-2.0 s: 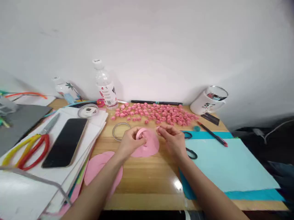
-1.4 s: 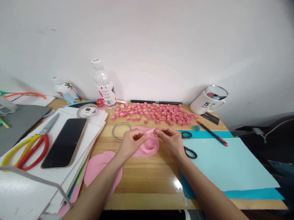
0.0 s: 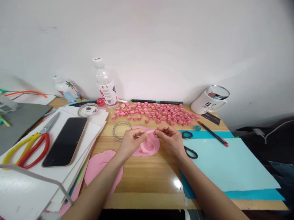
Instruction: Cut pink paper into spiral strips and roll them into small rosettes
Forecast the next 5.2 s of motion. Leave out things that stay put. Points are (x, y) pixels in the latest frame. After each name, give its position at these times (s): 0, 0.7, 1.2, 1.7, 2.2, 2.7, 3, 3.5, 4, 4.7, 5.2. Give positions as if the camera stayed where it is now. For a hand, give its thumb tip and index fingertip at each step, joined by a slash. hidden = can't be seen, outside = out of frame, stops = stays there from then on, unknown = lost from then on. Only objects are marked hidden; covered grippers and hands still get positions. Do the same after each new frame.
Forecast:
left hand: (147, 135)/(149, 139) (149, 133)/(148, 140) (149, 135)/(149, 137) (151, 141)/(152, 131) (149, 135)/(149, 141) (150, 135)/(154, 137) (151, 137)/(153, 140) (148, 133)/(150, 143) (150, 135)/(151, 142) (152, 134)/(151, 147) (149, 133)/(150, 145)

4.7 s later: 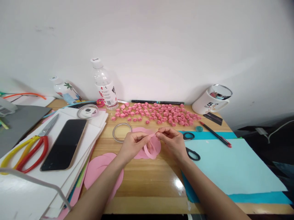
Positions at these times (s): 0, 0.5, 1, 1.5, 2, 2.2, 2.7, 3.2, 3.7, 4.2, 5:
left hand: (153, 136)/(153, 149) (150, 135)/(151, 147) (151, 136)/(151, 148) (150, 135)/(150, 147) (151, 136)/(151, 148) (150, 135)/(150, 146) (152, 136)/(151, 148) (153, 136)/(152, 148) (152, 136)/(152, 146) (150, 136)/(152, 143) (152, 137)/(154, 134)

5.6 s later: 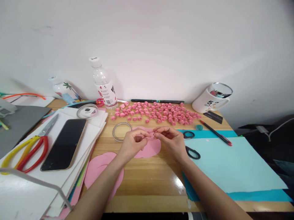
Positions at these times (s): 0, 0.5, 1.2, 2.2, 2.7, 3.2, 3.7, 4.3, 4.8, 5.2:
pink paper spiral strip: (151, 134) (151, 137) (152, 139) (152, 138) (152, 137) (153, 139) (152, 137) (154, 140) (152, 137) (152, 138)
left hand: (148, 140)/(150, 139) (152, 136)/(151, 143) (152, 138)/(152, 140) (153, 138)/(153, 138) (151, 137)/(151, 142) (153, 138)/(153, 138) stops

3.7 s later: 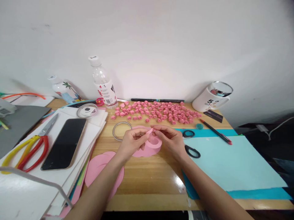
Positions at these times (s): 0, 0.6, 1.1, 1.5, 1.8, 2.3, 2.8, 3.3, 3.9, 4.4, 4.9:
right hand: (156, 132)/(155, 129) (155, 134)/(157, 133) (155, 133)/(154, 129) (155, 133)/(155, 130) (154, 134)/(157, 133) (153, 135)/(156, 133) (154, 134)/(155, 132) (154, 136)/(155, 134) (154, 134)/(153, 130) (154, 136)/(156, 134) (153, 137)/(156, 135)

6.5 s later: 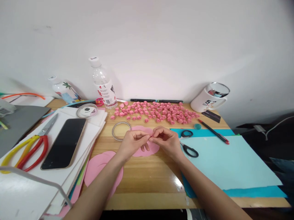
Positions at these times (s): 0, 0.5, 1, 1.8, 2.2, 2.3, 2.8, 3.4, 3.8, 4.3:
pink paper spiral strip: (151, 137) (153, 139) (146, 133) (152, 133) (150, 132) (149, 133) (149, 133) (148, 133) stops
left hand: (152, 137)/(152, 141) (153, 138)/(150, 141) (147, 131)/(145, 133) (154, 140)/(150, 135) (148, 131)/(147, 133) (148, 131)/(147, 133) (148, 132)/(149, 132) (148, 132)/(147, 132) (148, 131)/(148, 129) (146, 130)/(145, 129)
right hand: (150, 140)/(155, 138) (147, 144)/(156, 140) (146, 141)/(148, 135) (152, 135)/(158, 134) (152, 138)/(153, 137) (150, 139)/(150, 140) (150, 138)/(147, 138) (150, 137)/(146, 139) (151, 134)/(150, 135) (148, 135)/(147, 137)

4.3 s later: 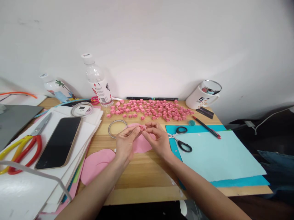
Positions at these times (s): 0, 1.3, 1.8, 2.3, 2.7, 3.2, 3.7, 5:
pink paper spiral strip: (142, 128) (145, 131) (146, 130) (145, 131) (145, 132) (147, 132) (147, 132) (115, 117)
left hand: (142, 128)/(140, 126) (147, 134)/(143, 122) (145, 134)/(142, 121) (148, 132)/(145, 124) (147, 134)/(142, 123) (147, 134)/(150, 129) (146, 134)/(151, 131) (117, 121)/(118, 114)
right hand: (143, 132)/(143, 134) (147, 134)/(146, 136) (147, 134)/(147, 136) (147, 135)/(147, 137) (146, 136)/(147, 138) (147, 134)/(148, 137) (147, 135)/(148, 138) (124, 137)/(120, 133)

